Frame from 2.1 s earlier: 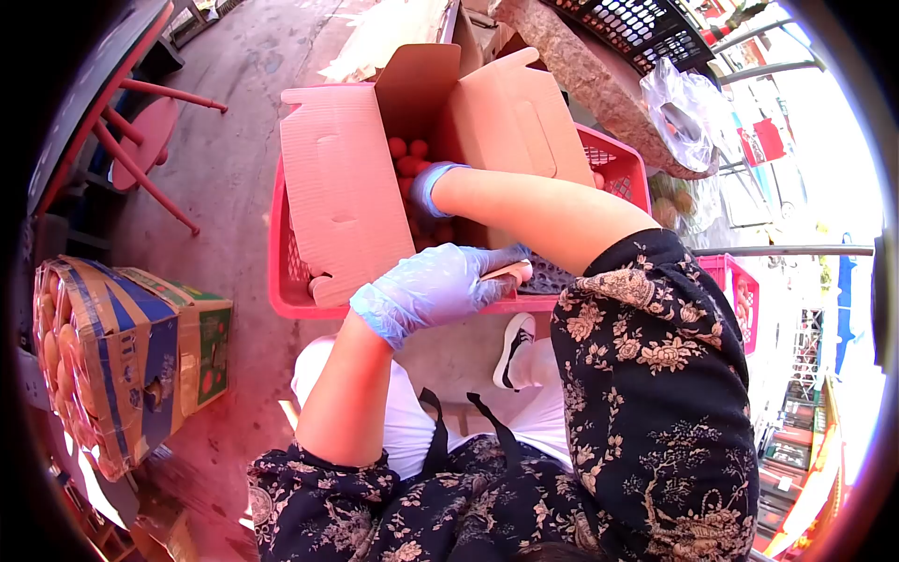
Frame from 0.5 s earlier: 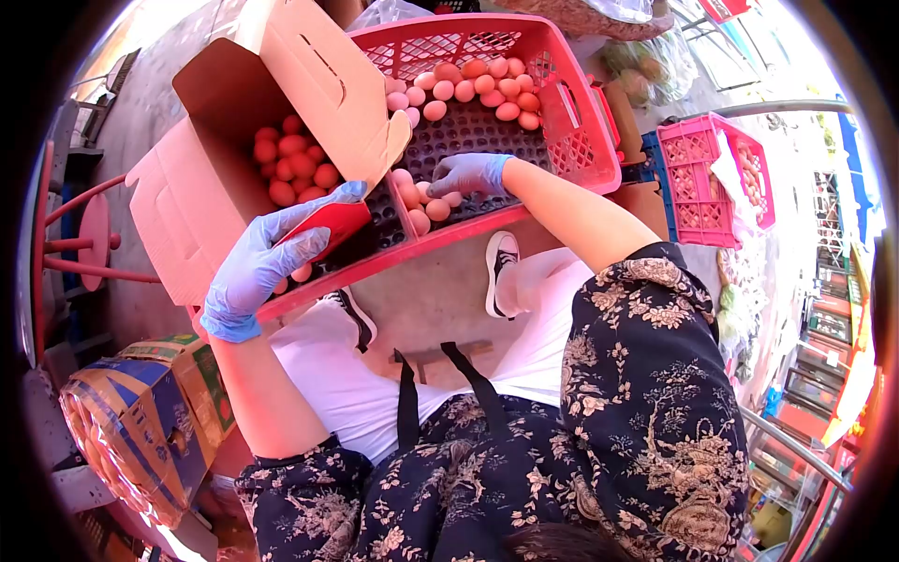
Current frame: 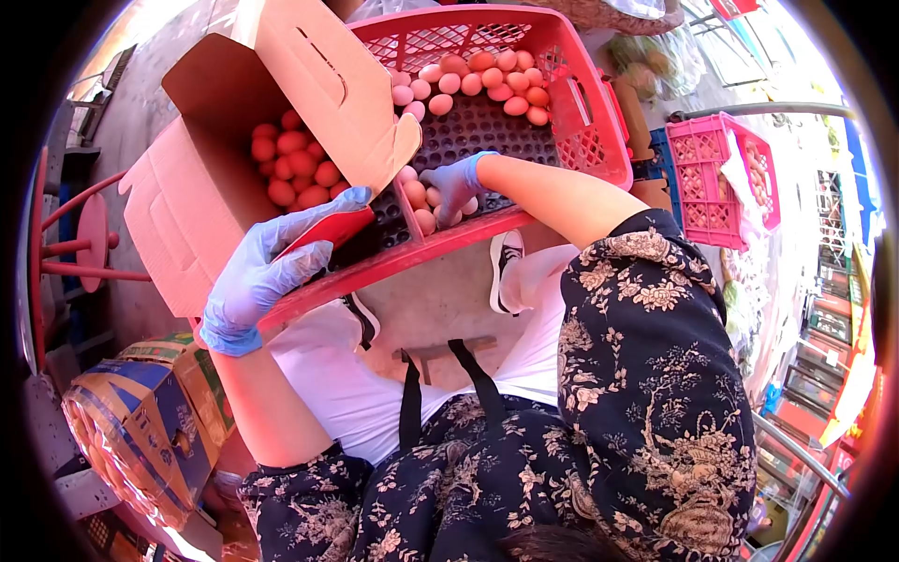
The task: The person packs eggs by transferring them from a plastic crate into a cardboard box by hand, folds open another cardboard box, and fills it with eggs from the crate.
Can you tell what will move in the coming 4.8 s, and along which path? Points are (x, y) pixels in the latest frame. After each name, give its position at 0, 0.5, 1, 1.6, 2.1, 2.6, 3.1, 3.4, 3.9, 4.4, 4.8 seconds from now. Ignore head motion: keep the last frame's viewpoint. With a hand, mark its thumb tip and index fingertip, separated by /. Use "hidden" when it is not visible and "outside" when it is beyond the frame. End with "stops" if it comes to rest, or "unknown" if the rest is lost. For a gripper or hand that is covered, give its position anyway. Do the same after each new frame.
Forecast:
open cardboard box: (274, 166) (262, 163) (216, 190) (202, 199) (184, 237) (179, 237) (168, 234) (184, 221) (252, 175) (253, 167) (245, 158)
handful of eggs: (445, 204) (455, 204) (462, 192) (487, 41) hidden hidden hidden hidden hidden hidden hidden
left hand: (332, 254)/(354, 210) (328, 264)/(353, 210) (305, 274)/(330, 221) (298, 285)/(321, 231) (285, 306)/(305, 260) (267, 305)/(295, 266) (265, 316)/(287, 264) (286, 283)/(309, 241) (313, 259)/(337, 214) (310, 257)/(330, 214) (314, 254)/(335, 205)
right hand: (447, 229)/(424, 197) (447, 226)/(439, 215) (434, 189)/(436, 201) outside/(484, 7) (205, 215)/(217, 180) (211, 222)/(231, 204) (228, 197)/(229, 174) (164, 191)/(178, 159) (413, 161)/(422, 171) (371, 179)/(382, 194) (374, 184)/(379, 204)

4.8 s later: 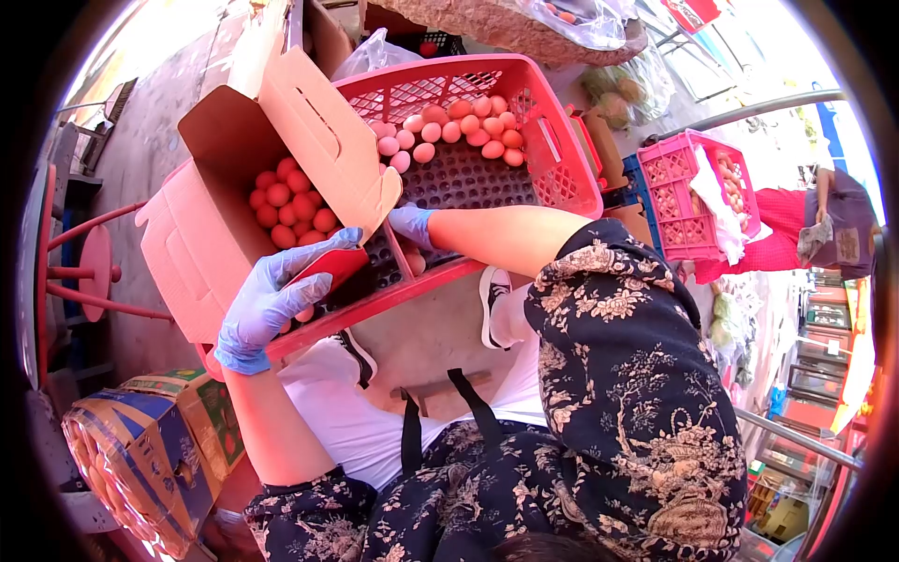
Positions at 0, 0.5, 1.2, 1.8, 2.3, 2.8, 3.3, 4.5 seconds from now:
open cardboard box: (271, 200) (256, 216) (260, 219) (258, 211) (239, 215) (222, 259) (218, 269) (209, 251)
handful of eggs: (412, 251) (411, 249) (409, 247) (404, 239) (425, 206) (324, 77) (268, 238) hidden
left hand: (330, 282)/(345, 243) (329, 290)/(342, 249) (329, 290)/(345, 247) (326, 286)/(343, 241) (323, 306)/(338, 256) (313, 327)/(321, 281) (307, 324)/(317, 290) (301, 317)/(311, 289)
right hand: (373, 227)/(377, 245) (386, 231)/(383, 252) (383, 230)/(379, 242) (370, 207)/(357, 219) (400, 165)/(393, 178) (321, 9)/(311, 65) (270, 253)/(279, 246) (278, 244)/(290, 238)

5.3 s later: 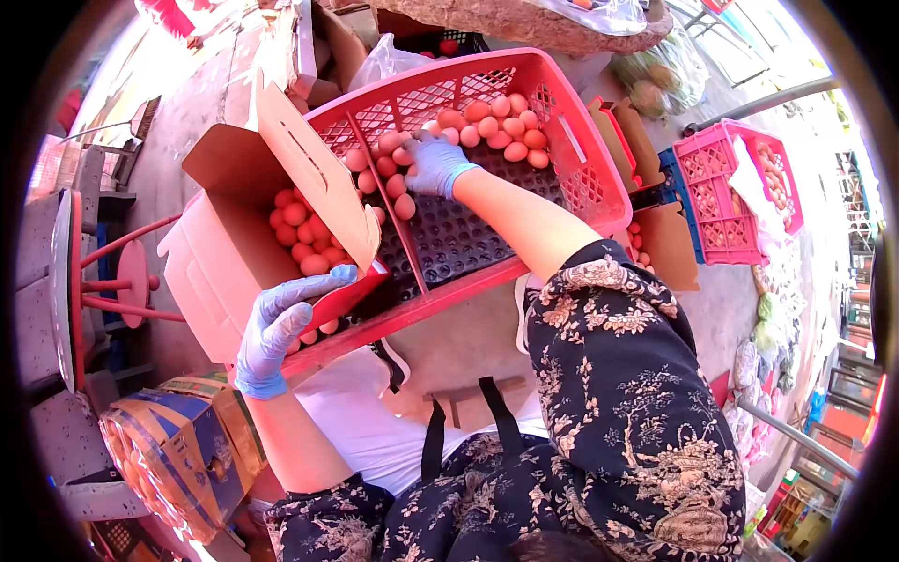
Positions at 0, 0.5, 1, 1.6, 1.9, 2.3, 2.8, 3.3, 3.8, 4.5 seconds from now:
open cardboard box: (281, 232) (264, 230) (264, 225) (261, 225) (255, 224) (263, 218) (261, 223) (242, 254) (249, 253) (216, 325)
handful of eggs: (414, 157) (407, 162) (421, 181) (418, 181) (410, 176) (418, 175) (418, 177) (413, 180) (430, 153) (188, 267)
left hand: (306, 313)/(337, 282) (303, 313)/(332, 278) (301, 311)/(331, 269) (298, 305)/(330, 265) (295, 305)/(330, 272) (301, 306)/(333, 264) (297, 309)/(329, 270) (287, 326)/(318, 286) (295, 321)/(326, 293) (295, 381)/(322, 340)
right hand: (407, 176)/(408, 145) (401, 173)/(407, 147) (431, 206)/(414, 180) (429, 203)/(419, 187) (416, 199)/(408, 184) (425, 198)/(411, 183) (423, 197)/(413, 184) (415, 200)/(405, 187) (430, 121)/(409, 136) (129, 259)/(155, 249)

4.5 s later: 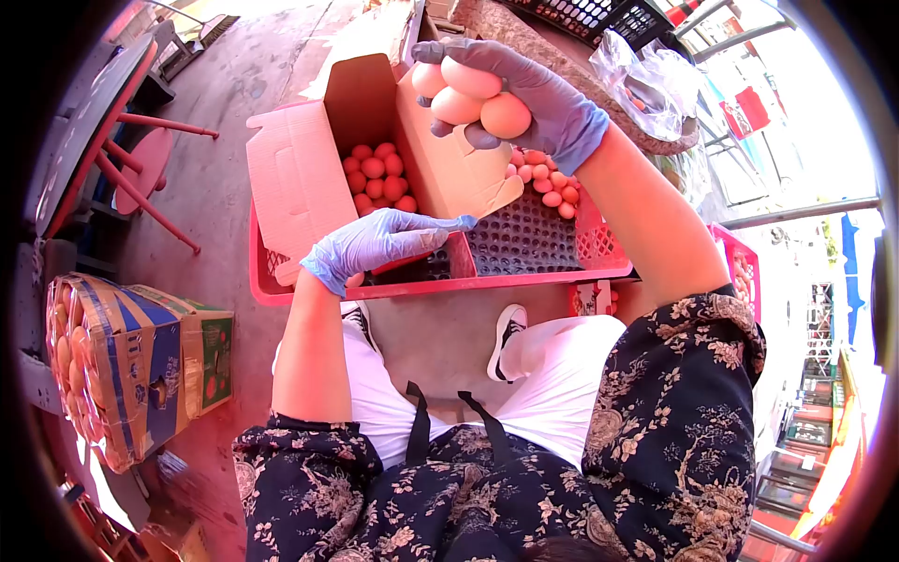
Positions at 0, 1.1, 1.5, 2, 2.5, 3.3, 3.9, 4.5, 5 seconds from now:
open cardboard box: (372, 169) (361, 166) (368, 162) (407, 149) (477, 156) (465, 132) (471, 130) (469, 132) (462, 135)
left hand: (446, 242)/(461, 230) (445, 280)/(464, 254) (445, 277)/(462, 251) (474, 257)/(490, 240) (496, 219)/(501, 221) (488, 212)/(501, 212) (499, 208)/(506, 208) stops
right hand: (461, 48)/(416, 66) (360, 209)/(360, 189) (363, 205)/(360, 189) (404, 163)/(401, 147) (515, 210)/(512, 184) (483, 195)/(476, 167) (484, 199)/(476, 170) (488, 210)/(476, 187) (476, 197)/(470, 184)

